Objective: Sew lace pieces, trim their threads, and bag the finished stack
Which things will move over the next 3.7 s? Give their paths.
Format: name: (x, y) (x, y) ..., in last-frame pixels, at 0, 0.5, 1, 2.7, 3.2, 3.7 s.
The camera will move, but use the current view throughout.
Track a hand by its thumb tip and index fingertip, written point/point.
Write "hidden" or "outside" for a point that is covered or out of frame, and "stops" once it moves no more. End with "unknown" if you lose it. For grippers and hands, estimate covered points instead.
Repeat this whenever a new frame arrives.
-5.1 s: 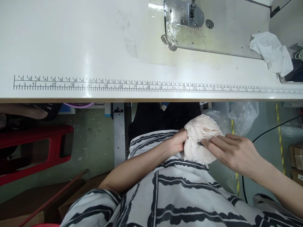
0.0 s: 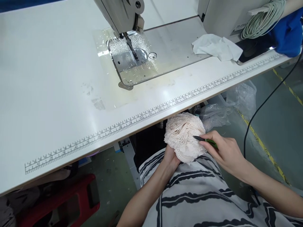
green-handled thread snips: (207, 141) (211, 138) (212, 141) (210, 138) (213, 138) (216, 142)
right hand: (203, 143)/(202, 140) (206, 140)/(205, 136) (206, 142)/(207, 138) (205, 141)/(205, 137) (207, 140)/(207, 138) (210, 145)/(209, 141)

